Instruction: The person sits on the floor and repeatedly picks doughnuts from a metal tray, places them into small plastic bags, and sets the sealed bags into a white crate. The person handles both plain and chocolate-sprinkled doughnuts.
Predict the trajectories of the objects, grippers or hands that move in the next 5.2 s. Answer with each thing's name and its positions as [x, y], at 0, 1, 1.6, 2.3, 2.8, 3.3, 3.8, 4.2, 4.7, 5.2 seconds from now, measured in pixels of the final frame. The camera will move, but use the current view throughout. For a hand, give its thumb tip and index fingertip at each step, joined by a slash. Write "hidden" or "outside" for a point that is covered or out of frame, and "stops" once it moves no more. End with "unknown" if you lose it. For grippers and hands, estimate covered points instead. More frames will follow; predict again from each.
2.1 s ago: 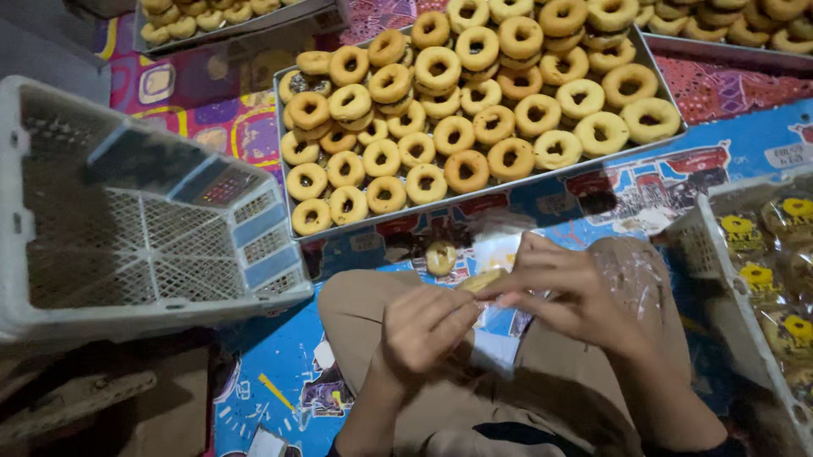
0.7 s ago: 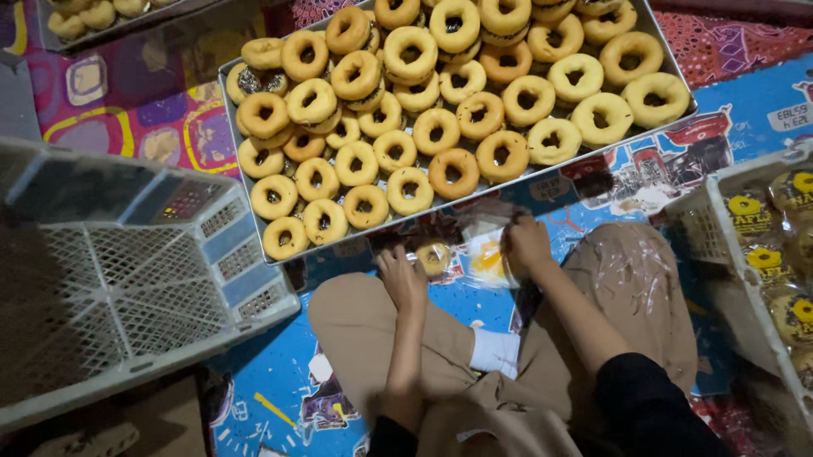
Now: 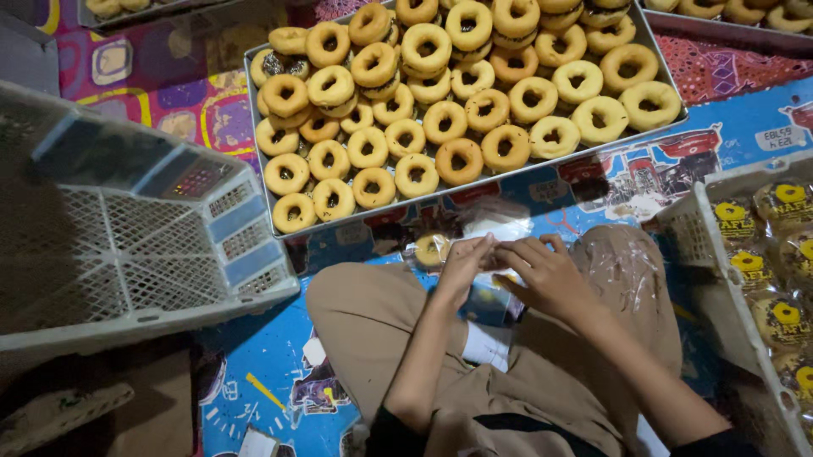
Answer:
chocolate-sprinkled doughnut: [459, 161] [452, 158] [454, 158] [422, 243] [513, 359] [519, 302] [419, 323] [400, 321] [428, 251] [428, 251]
clear plastic bag with yellow logo: [489, 273] [350, 252] [381, 256] [413, 243] [522, 368] [535, 309] [425, 326] [401, 322] [432, 249] [432, 249]
left hand: [490, 238]/[502, 247] [320, 256]/[333, 245] [350, 260]/[377, 244] [415, 245]/[438, 209] [480, 298]/[477, 301] [497, 326]/[485, 321] [390, 270]/[388, 270] [380, 335]/[377, 338] [417, 255]/[407, 245] [449, 288]/[439, 279]
right hand: [500, 279]/[499, 256] [437, 162]/[471, 155] [437, 166]/[473, 139] [463, 283]/[450, 246] [524, 303]/[520, 274] [519, 348]/[511, 334] [461, 333]/[437, 280] [424, 326]/[424, 333] [497, 244]/[502, 239] [499, 241]/[501, 236]

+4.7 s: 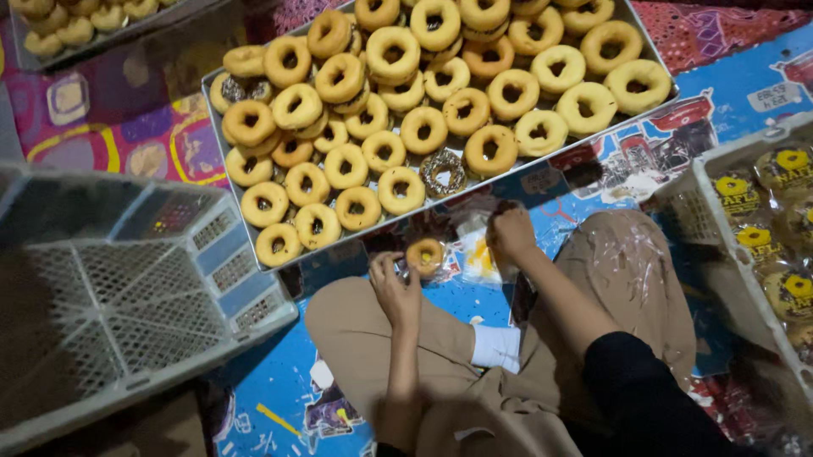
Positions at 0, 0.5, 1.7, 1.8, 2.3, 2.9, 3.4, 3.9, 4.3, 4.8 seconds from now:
chocolate-sprinkled doughnut: [490, 150] [490, 150] [492, 152] [486, 153] [475, 305] [392, 309] [518, 418] [508, 367] [429, 352] [385, 358]
clear plastic bag with yellow logo: [480, 254] [484, 256] [375, 280] [381, 283] [402, 278] [382, 298] [520, 416] [506, 364] [429, 351] [385, 361]
left hand: [413, 267]/[401, 259] [450, 302]/[438, 294] [345, 284]/[355, 274] [342, 292]/[355, 282] [366, 280]/[389, 258] [398, 311]/[392, 256] [495, 368]/[482, 363] [492, 412]/[492, 396] [391, 297]/[389, 303] [367, 372]/[364, 375]
right hand: [495, 239]/[499, 233] [496, 237]/[498, 231] [461, 168]/[502, 146] [471, 162]/[507, 141] [485, 323]/[499, 270] [450, 368]/[439, 325] [539, 352]/[542, 330] [541, 334]/[532, 321] [459, 310]/[447, 284] [421, 362]/[423, 341]

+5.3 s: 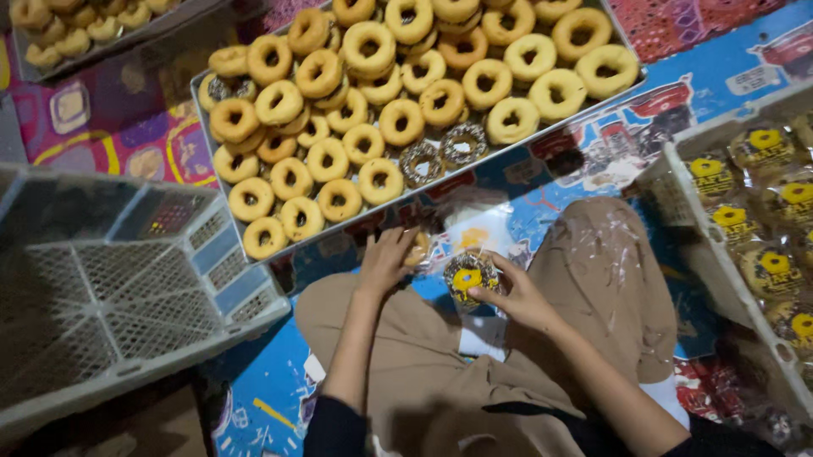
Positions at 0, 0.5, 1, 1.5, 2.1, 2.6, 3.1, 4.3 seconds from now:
bagged doughnut: hidden [419, 247] [419, 247] [419, 247] [489, 239] outside hidden hidden
chocolate-sprinkled doughnut: [413, 249] [508, 249] [674, 259] outside outside outside hidden hidden
chocolate-sprinkled doughnut: [470, 275] [604, 234] [673, 243] hidden hidden hidden hidden hidden
clear plastic bag with yellow logo: [470, 275] [604, 234] [673, 243] hidden hidden hidden hidden hidden
left hand: [417, 270]/[416, 222] [499, 252]/[504, 237] [640, 253]/[628, 205] [512, 240]/[512, 202] [496, 267]/[471, 194] [476, 227]/[489, 220] [315, 310]/[318, 297] [396, 238]/[411, 227]
right hand: [474, 291]/[472, 253] [603, 236]/[619, 220] [733, 236]/[691, 224] outside [672, 258]/[706, 206] outside [744, 206]/[781, 174] [448, 325]/[425, 278]

